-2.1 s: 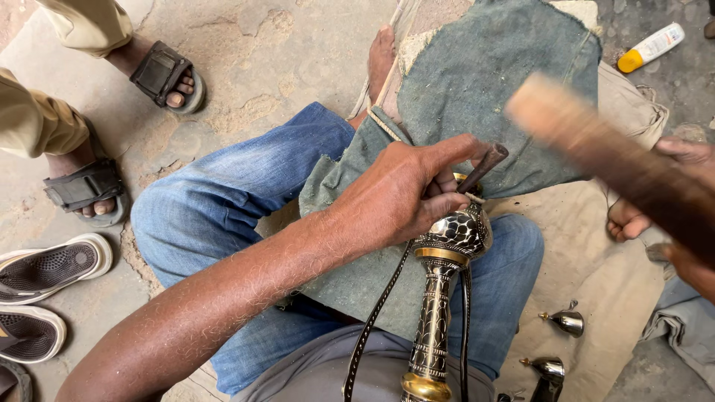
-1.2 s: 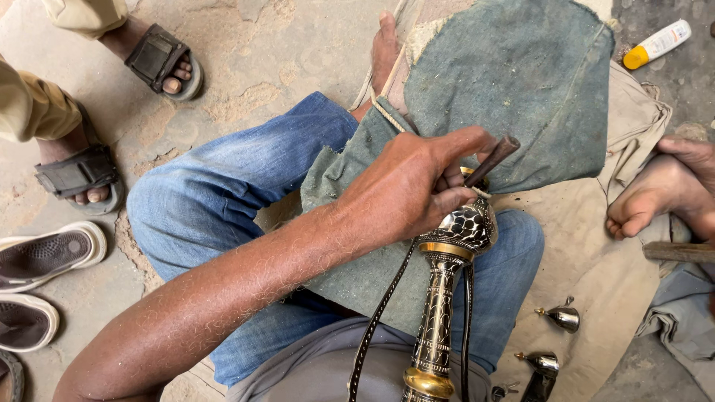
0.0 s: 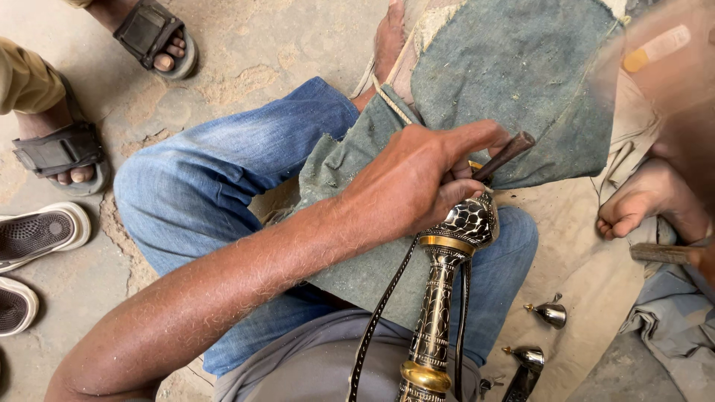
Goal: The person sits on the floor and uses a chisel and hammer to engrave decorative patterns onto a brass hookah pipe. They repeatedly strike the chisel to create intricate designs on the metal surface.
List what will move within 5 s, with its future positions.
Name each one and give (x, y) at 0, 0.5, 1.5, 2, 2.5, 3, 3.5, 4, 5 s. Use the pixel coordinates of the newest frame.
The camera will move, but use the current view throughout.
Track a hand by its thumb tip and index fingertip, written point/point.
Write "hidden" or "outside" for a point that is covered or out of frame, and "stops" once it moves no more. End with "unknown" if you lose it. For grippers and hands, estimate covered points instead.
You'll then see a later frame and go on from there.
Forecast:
dark metal chisel: (503, 157) (511, 170) (579, 165) (579, 168) (574, 171) (571, 165) (582, 174) (394, 136) (515, 277)
wooden mallet stick: (676, 100) (639, 191) outside outside outside outside (704, 193) outside outside
left hand: (481, 187)/(500, 143) (495, 198)/(515, 147) (552, 199)/(575, 146) (556, 202)/(588, 146) (553, 202)/(585, 147) (554, 202)/(576, 150) (557, 210)/(585, 153) (418, 173)/(396, 116) (494, 300)/(520, 267)
right hand: (607, 258)/(586, 263) (642, 225)/(613, 255) (680, 148)/(643, 234) outside/(660, 246) outside/(662, 265) outside/(666, 250) outside/(675, 229) (644, 339)/(670, 320) (560, 401)/(591, 383)

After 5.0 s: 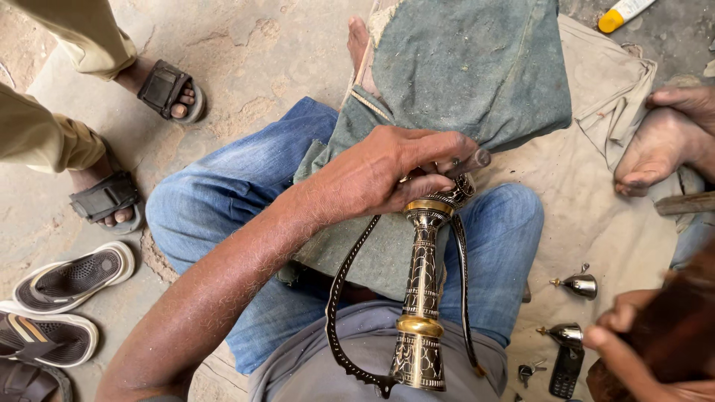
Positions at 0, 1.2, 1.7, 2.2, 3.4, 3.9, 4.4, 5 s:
dark metal chisel: (467, 164) (380, 130) (360, 134) (341, 131) (317, 133) (314, 110) (312, 123) (279, 83)
wooden mallet stick: (676, 324) (595, 194) (591, 208) (641, 169) (505, 229) (564, 216) (565, 152) (599, 151)
left hand: (453, 190)/(469, 154) (364, 159)/(385, 107) (345, 161)/(366, 108) (325, 156)/(351, 106) (303, 148)/(331, 110) (313, 147)/(295, 118) (311, 161)/(306, 124) (293, 131)/(287, 85)
right hand: (584, 328)/(613, 303) (626, 284)/(593, 265) (632, 303)/(596, 275) (560, 276)/(569, 268) (519, 277)/(541, 261) (617, 297)/(581, 273) (581, 280)/(577, 260) (524, 286)/(552, 267)

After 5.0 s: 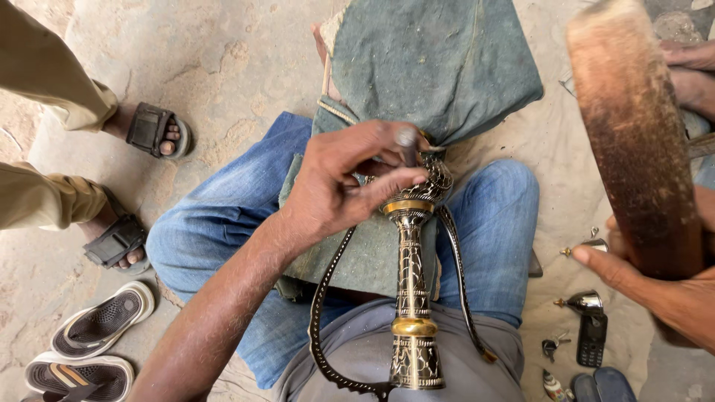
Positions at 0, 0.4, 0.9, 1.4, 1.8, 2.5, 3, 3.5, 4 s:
dark metal chisel: (408, 151) (457, 152) (475, 151) (499, 151) (509, 153) (399, 211) (371, 184) (349, 164) (332, 149)
wooden mallet stick: (635, 145) (661, 291) (567, 178) (559, 184) (562, 190) (550, 255) (522, 231) (474, 222) (505, 249)
engraved black and brass hookah pipe: (411, 259) (411, 259) (411, 259) (411, 259) (411, 259) (411, 259) (430, 233) (395, 240) (361, 237)
left hand: (422, 182)/(414, 151) (460, 181)/(442, 164) (478, 178)/(457, 161) (497, 177)/(492, 152) (505, 178)/(508, 150) (441, 238)/(427, 219) (438, 331)/(436, 317) (368, 310)/(383, 297) (350, 182)/(351, 158)
right hand: (590, 264)/(611, 245) (611, 261)/(642, 265) (610, 233)/(629, 235) (595, 206)/(605, 202) (591, 201)/(600, 191) (526, 272)/(529, 249) (492, 267)/(499, 250) (374, 275)/(375, 258) (480, 281)/(489, 266)

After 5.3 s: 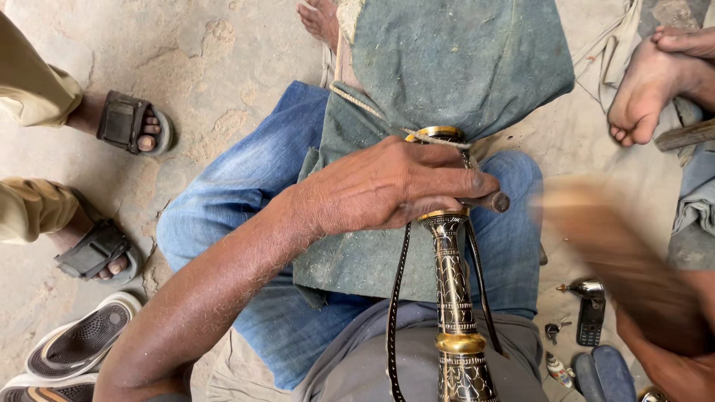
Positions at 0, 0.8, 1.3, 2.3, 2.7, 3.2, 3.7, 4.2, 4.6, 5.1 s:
dark metal chisel: (483, 200) (480, 202) (488, 199) (490, 203) (487, 206) (483, 158) (493, 167) (491, 165) (491, 162) (487, 169)
wooden mallet stick: (626, 268) (604, 263) (691, 274) (700, 273) (661, 268) (702, 288) (656, 173) (609, 189) (682, 111) (691, 125)
left hand: (461, 216)/(492, 186) (463, 212)/(491, 186) (465, 210)/(495, 179) (465, 211)/(498, 187) (469, 212)/(503, 184) (469, 192)/(487, 146) (475, 193)/(499, 146) (475, 190)/(497, 149) (475, 192)/(497, 141) (471, 195)/(494, 150)
right hand: (621, 302)/(605, 295) (663, 270)/(624, 267) (667, 291)/(640, 280) (623, 290)/(633, 273) (627, 274)/(622, 283) (610, 293)/(629, 272) (592, 131)/(616, 123) (605, 109)/(631, 104) (610, 117)/(634, 114) (610, 122)/(634, 120)

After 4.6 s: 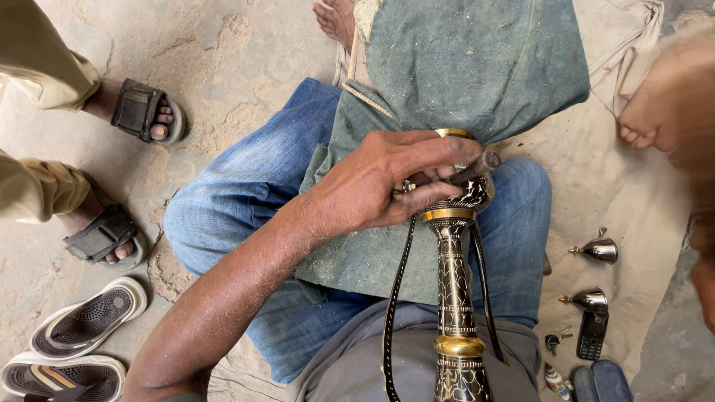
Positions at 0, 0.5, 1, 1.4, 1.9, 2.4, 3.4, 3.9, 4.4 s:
dark metal chisel: (474, 170) (469, 176) (473, 175) (467, 180) (470, 137) (495, 152) (498, 166) (497, 166) (504, 163)
wooden mallet stick: (684, 128) (693, 143) (617, 190) (613, 208) outside outside outside (635, 234) outside
left hand: (457, 199)/(480, 149) (452, 201)/(477, 158) (457, 201)/(483, 156) (456, 199)/(475, 161) (466, 172)/(477, 116) (476, 179)/(497, 140) (478, 183)/(514, 148) stops
right hand: (611, 131)/(636, 129) (610, 136)/(635, 136) (608, 156)/(635, 156) (602, 195)/(632, 192) (592, 131)/(625, 128) (625, 251)/(654, 251) (694, 248)/(668, 254) (690, 257)/(668, 257) (676, 250)/(682, 244)

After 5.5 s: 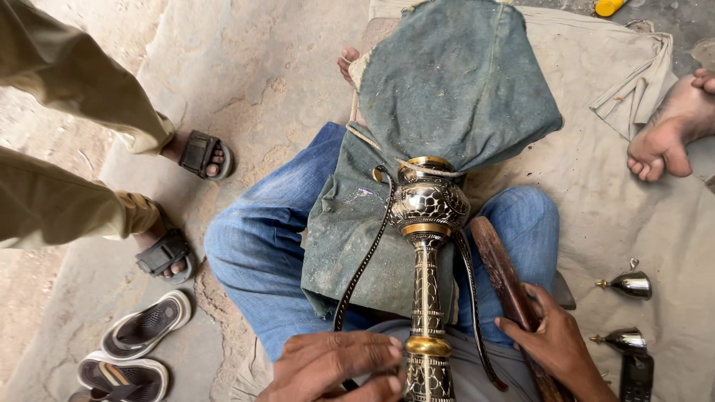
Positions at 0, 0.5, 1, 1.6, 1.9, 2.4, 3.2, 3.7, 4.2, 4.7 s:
dark metal chisel: hidden (383, 391) (346, 227) (480, 162) (479, 156) stops
wooden mallet stick: (512, 299) (519, 300) (528, 284) (549, 258) (617, 270) (678, 333) (627, 267) (662, 278) (689, 322) (646, 265)
engraved black and brass hookah pipe: (427, 279) (427, 285) (425, 264) stops
left hand: (397, 372)/(381, 366) (396, 353)/(373, 367) (373, 254)/(370, 222) (458, 183)/(496, 154) (448, 176)/(493, 146) stops
right hand: (497, 319)/(522, 289) (502, 320)/(524, 294) (518, 317)/(525, 284) (517, 300)/(527, 290) (540, 315)/(557, 297) (589, 319)/(621, 302) (595, 313)/(633, 303) (603, 318)/(637, 305) (604, 310)/(638, 292) (604, 312)/(636, 291)

